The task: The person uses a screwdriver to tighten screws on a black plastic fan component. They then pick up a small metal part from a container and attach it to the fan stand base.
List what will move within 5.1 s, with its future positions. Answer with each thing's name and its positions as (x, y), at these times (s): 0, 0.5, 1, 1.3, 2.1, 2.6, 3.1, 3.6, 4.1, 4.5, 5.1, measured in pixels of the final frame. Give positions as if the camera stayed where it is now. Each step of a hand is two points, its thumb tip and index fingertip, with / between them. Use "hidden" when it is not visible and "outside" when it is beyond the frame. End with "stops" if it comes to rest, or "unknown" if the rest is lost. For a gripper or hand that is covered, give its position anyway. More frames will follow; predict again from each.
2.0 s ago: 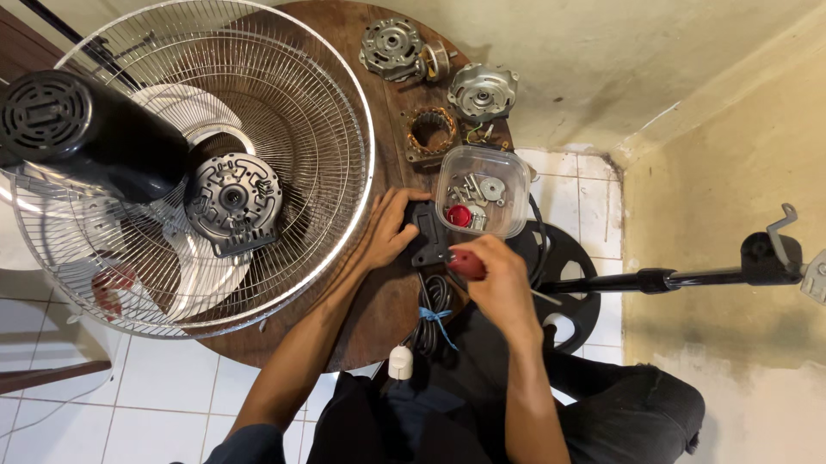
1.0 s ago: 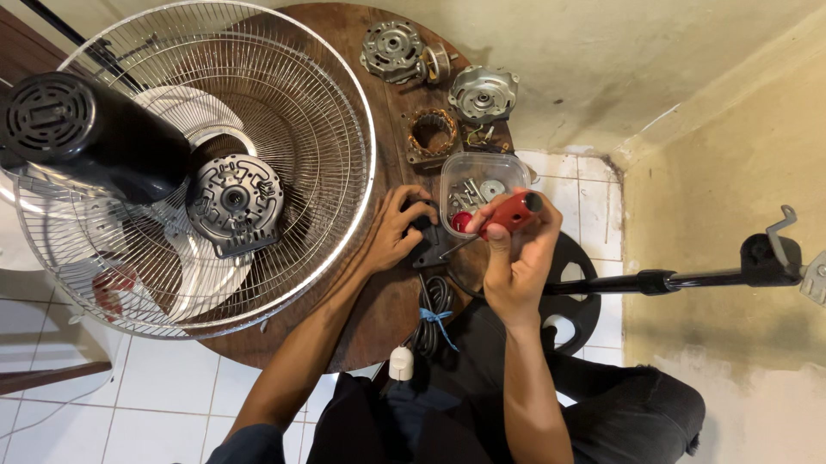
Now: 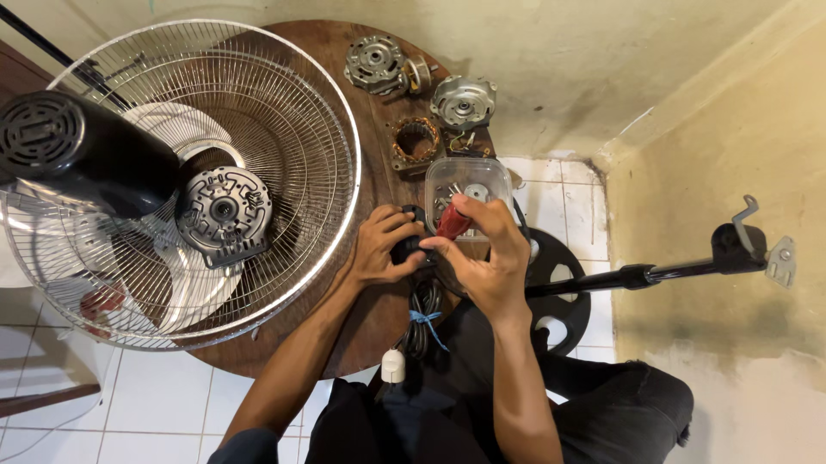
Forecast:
red-handled screwdriver: (453, 222) (463, 216) (463, 212) (450, 216) (456, 225) (456, 222) (448, 227) (454, 218) (448, 224) (453, 232) (462, 245)
left hand: (420, 256)/(418, 231) (431, 260)/(418, 244) (432, 259)/(426, 250) (432, 263)/(425, 250) (432, 261)/(427, 246) (430, 263)/(427, 251) stops
right hand: (426, 240)/(459, 196) (454, 222)/(481, 193) (452, 219)/(477, 200) (432, 228)/(456, 202) (421, 232)/(469, 213) (436, 229)/(472, 210) (438, 246)/(448, 207) (454, 239)/(468, 191) (434, 249)/(449, 209) (431, 251)/(450, 215) (441, 266)/(444, 226)

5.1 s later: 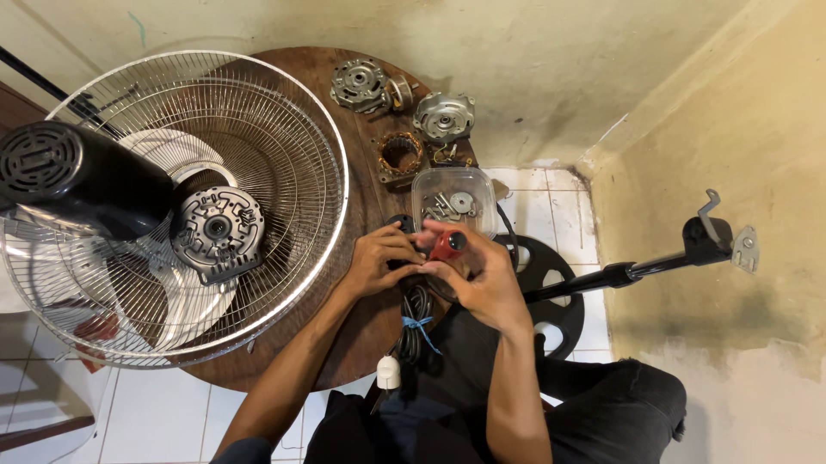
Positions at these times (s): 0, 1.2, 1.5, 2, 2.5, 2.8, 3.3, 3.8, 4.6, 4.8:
red-handled screwdriver: (447, 247) (439, 234) (432, 242) (436, 237) (446, 239) (439, 227) (447, 216) (441, 224) stops
right hand: (427, 268)/(429, 230) (433, 257)/(439, 212) (420, 262)/(432, 219) (424, 252)/(435, 222) (426, 257)/(442, 226) (433, 244)/(434, 212) (434, 238)/(438, 213) (427, 243)/(435, 218) (424, 245)/(433, 197) (422, 246)/(432, 215)

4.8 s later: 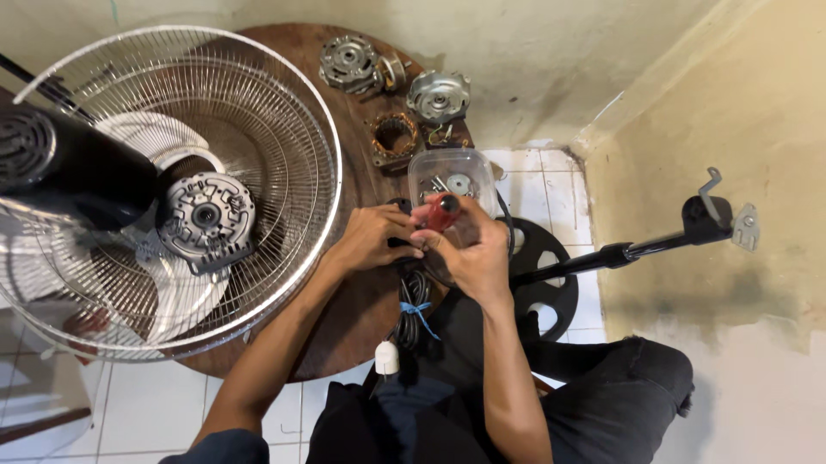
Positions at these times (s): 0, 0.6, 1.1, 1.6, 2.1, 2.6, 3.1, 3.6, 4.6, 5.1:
right hand: (420, 233)/(431, 201) (423, 233)/(440, 202) (418, 236)/(441, 212) (415, 231)/(433, 199) (421, 236)/(431, 208) (423, 235)/(431, 197) (427, 230)/(427, 203) (432, 231)/(432, 188) (436, 222)/(450, 192) (427, 227)/(451, 195)

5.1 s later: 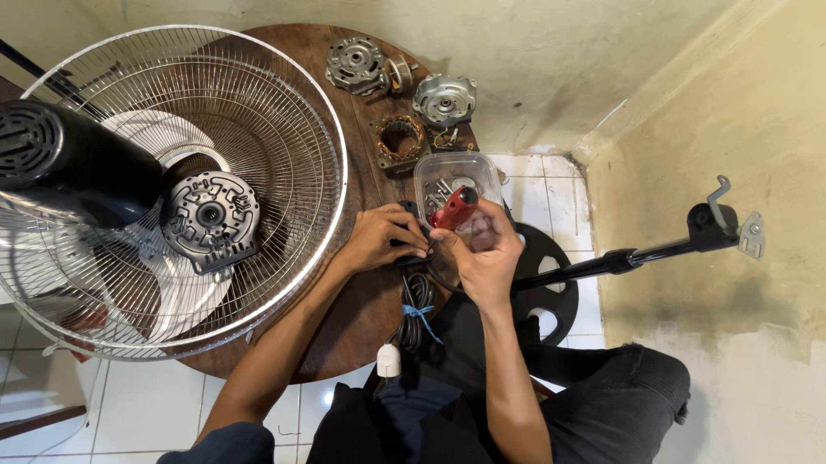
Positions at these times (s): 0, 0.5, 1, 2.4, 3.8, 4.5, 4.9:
red-handled screwdriver: (454, 210) (461, 216) (458, 220) (455, 223) (457, 218) (467, 221) (459, 228)
right hand: (435, 231)/(459, 200) (440, 235)/(450, 191) (437, 235)/(450, 209) (443, 243)/(448, 205) (442, 236)/(455, 211) (444, 238)/(460, 209) (441, 247)/(451, 200)

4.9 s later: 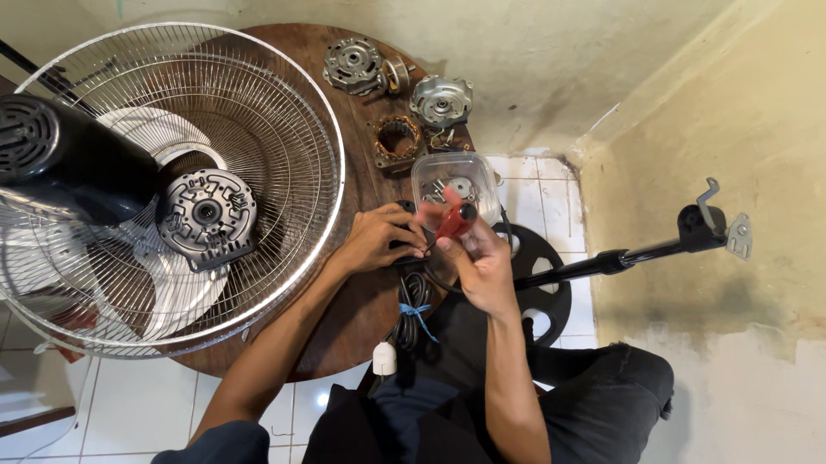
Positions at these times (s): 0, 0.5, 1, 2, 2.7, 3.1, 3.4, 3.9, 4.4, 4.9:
red-handled screwdriver: (456, 222) (447, 229) (449, 220) (511, 223) (507, 230) (491, 230) (477, 227) (487, 226) (444, 212) (429, 206)
left hand: (419, 256)/(423, 246) (421, 258)/(421, 245) (420, 257)/(423, 246) (421, 235)/(421, 230) (427, 196)/(417, 182) (423, 198)/(402, 164) (420, 199)/(412, 171) (424, 200)/(416, 169) (417, 202)/(413, 167) (414, 199)/(409, 165)
right hand: (438, 241)/(448, 195) (425, 241)/(435, 211) (432, 238)/(439, 212) (487, 232)/(501, 214) (492, 227)/(499, 233) (478, 228)/(487, 223) (468, 230)/(477, 220) (475, 225)/(487, 225) (448, 227)/(447, 207) (442, 222)/(441, 207)

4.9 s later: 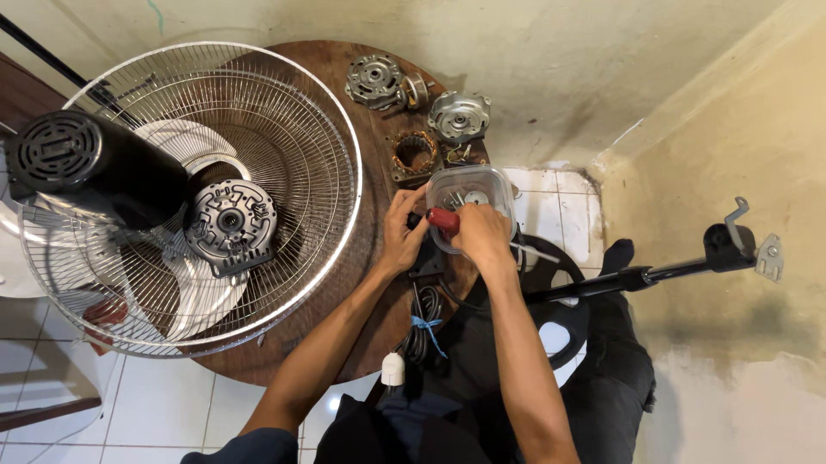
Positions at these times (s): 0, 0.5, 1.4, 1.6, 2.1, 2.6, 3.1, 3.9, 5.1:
red-handled screwdriver: (447, 222) (447, 221) (448, 221) (448, 219) (448, 218) (450, 215) (450, 215) (449, 215) (494, 225)
right hand: (459, 238)/(458, 223) (463, 237)/(465, 228) (462, 236)/(465, 227) (464, 235)/(466, 224) (462, 240)/(465, 223) (462, 235)/(468, 220) (461, 238)/(467, 219) (454, 240)/(461, 223) (467, 242)/(477, 241)

